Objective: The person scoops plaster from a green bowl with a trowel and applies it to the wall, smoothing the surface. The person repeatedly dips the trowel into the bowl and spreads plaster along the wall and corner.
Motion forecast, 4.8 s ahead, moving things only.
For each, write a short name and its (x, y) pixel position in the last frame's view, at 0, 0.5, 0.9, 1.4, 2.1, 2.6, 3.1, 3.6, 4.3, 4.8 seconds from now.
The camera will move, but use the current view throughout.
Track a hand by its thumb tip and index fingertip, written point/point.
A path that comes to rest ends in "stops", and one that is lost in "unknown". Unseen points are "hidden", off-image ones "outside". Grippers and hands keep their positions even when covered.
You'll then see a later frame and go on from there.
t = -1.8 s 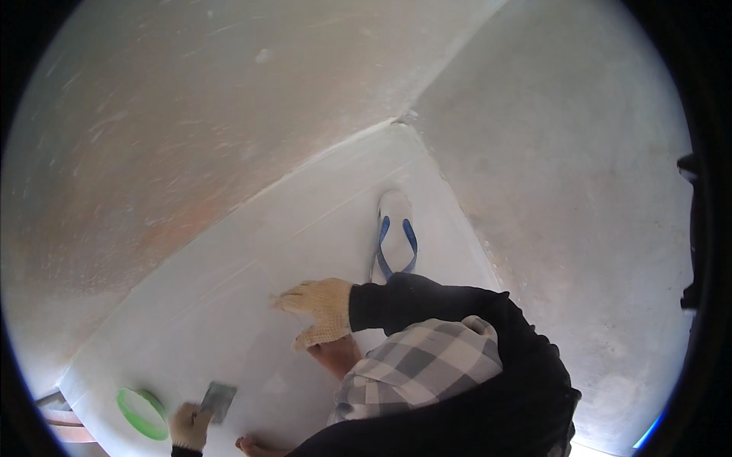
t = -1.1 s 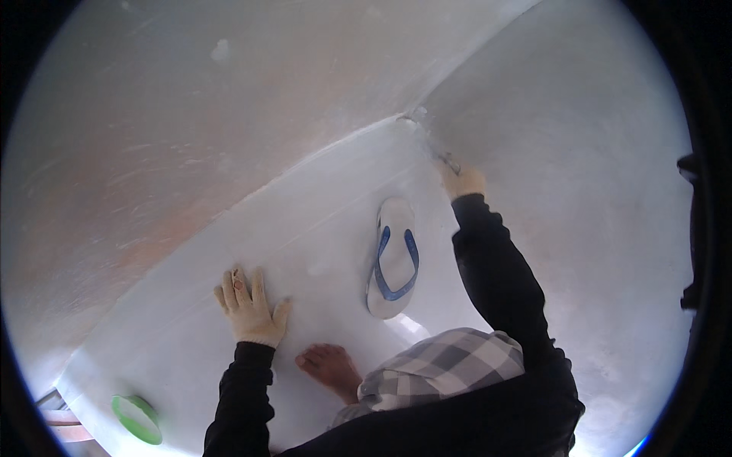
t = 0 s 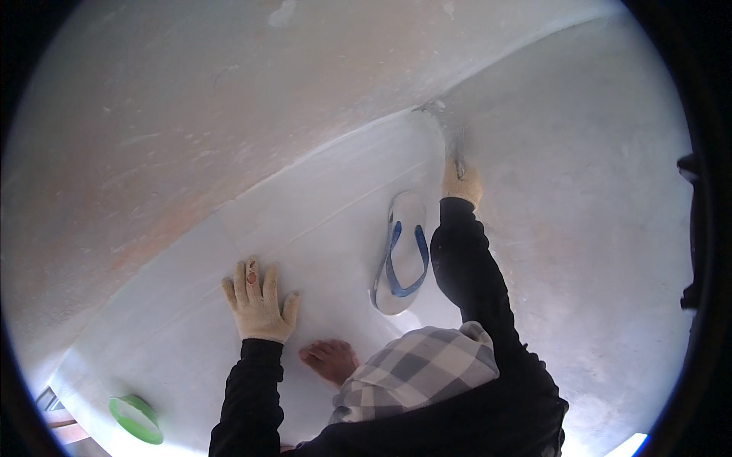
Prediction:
metal putty trowel: (459, 158) (447, 131) (422, 139) (434, 154) (432, 134) (461, 199) (407, 245) (375, 283) (253, 377) (255, 380)
green plaster bowl: (136, 419) (136, 419) (136, 419) (136, 419) (136, 419) (136, 419) (136, 419) (136, 419) outside (200, 408)
left hand: (292, 295)/(271, 268) (288, 302)/(268, 272) (289, 307)/(268, 281) (289, 314)/(268, 289) (280, 325)/(259, 300) (280, 329)/(258, 305) (234, 376)/(215, 364) (124, 436)/(137, 422) (142, 404)/(140, 379) (171, 373)/(178, 350)
right hand: (448, 158)/(454, 161) (444, 147)/(451, 138) (435, 161)/(428, 144) (436, 168)/(442, 161) (425, 150)/(432, 157) (453, 217)/(457, 216) (421, 261)/(425, 236) (388, 289)/(385, 260) (261, 382)/(236, 380) (275, 372)/(258, 360)

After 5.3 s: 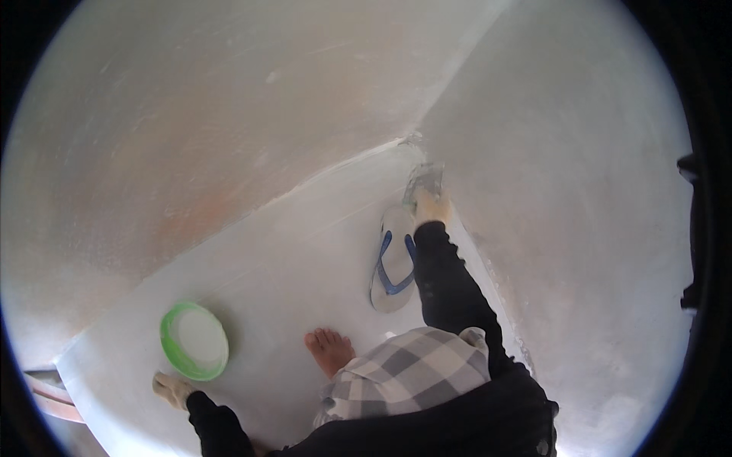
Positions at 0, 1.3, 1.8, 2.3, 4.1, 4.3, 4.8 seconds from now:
metal putty trowel: (426, 184) (379, 163) (418, 156) (416, 147) hidden hidden hidden
green plaster bowl: (194, 340) (191, 355) (191, 357) (191, 361) (193, 368) stops
left hand: (155, 372)/(153, 376) (192, 384)/(176, 390) (193, 386)/(177, 389) (197, 387)/(176, 391) (198, 394)/(180, 397) stops
right hand: (415, 187)/(429, 183) (378, 177)/(390, 164) (411, 169)/(424, 160) (405, 161)/(414, 154) (391, 168)/(396, 163) (387, 159)/(392, 157) (377, 179)/(381, 179)

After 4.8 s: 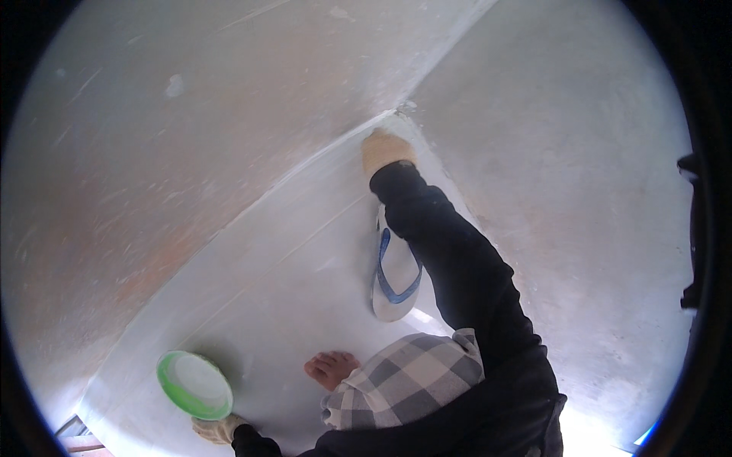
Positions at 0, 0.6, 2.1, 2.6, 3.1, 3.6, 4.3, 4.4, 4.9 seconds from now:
metal putty trowel: hidden hidden (255, 362) (234, 356) (326, 255) (409, 128) (412, 144) (412, 139) (412, 117)
green plaster bowl: (194, 386) (195, 387) (208, 345) (202, 347) (201, 351) (190, 370) (189, 377) stops
left hand: (206, 408)/(190, 417) (205, 411)/(190, 417) (160, 353)/(172, 342) (153, 346)/(176, 345) (159, 388)/(160, 385) (198, 393)/(176, 400) stops
right hand: (371, 149)/(374, 148) (394, 183)/(388, 173) (273, 343)/(250, 351) (256, 344)/(230, 341) (356, 251)/(346, 248) (418, 151)/(417, 131) (423, 156)/(424, 149) (430, 147)/(432, 138) (417, 131)/(428, 129)

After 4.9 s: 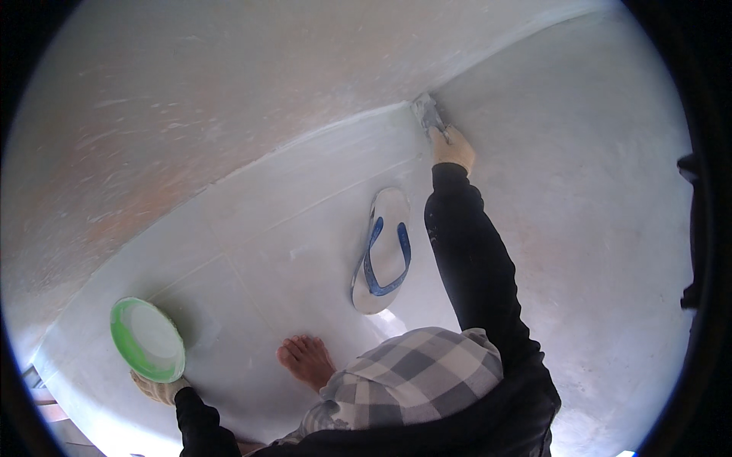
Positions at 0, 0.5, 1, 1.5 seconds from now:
metal putty trowel: (429, 114) (436, 124) (437, 123) (441, 143)
right hand: (431, 130)/(441, 130) (438, 147)/(446, 145) (439, 144)/(449, 150) (449, 164)/(449, 150)

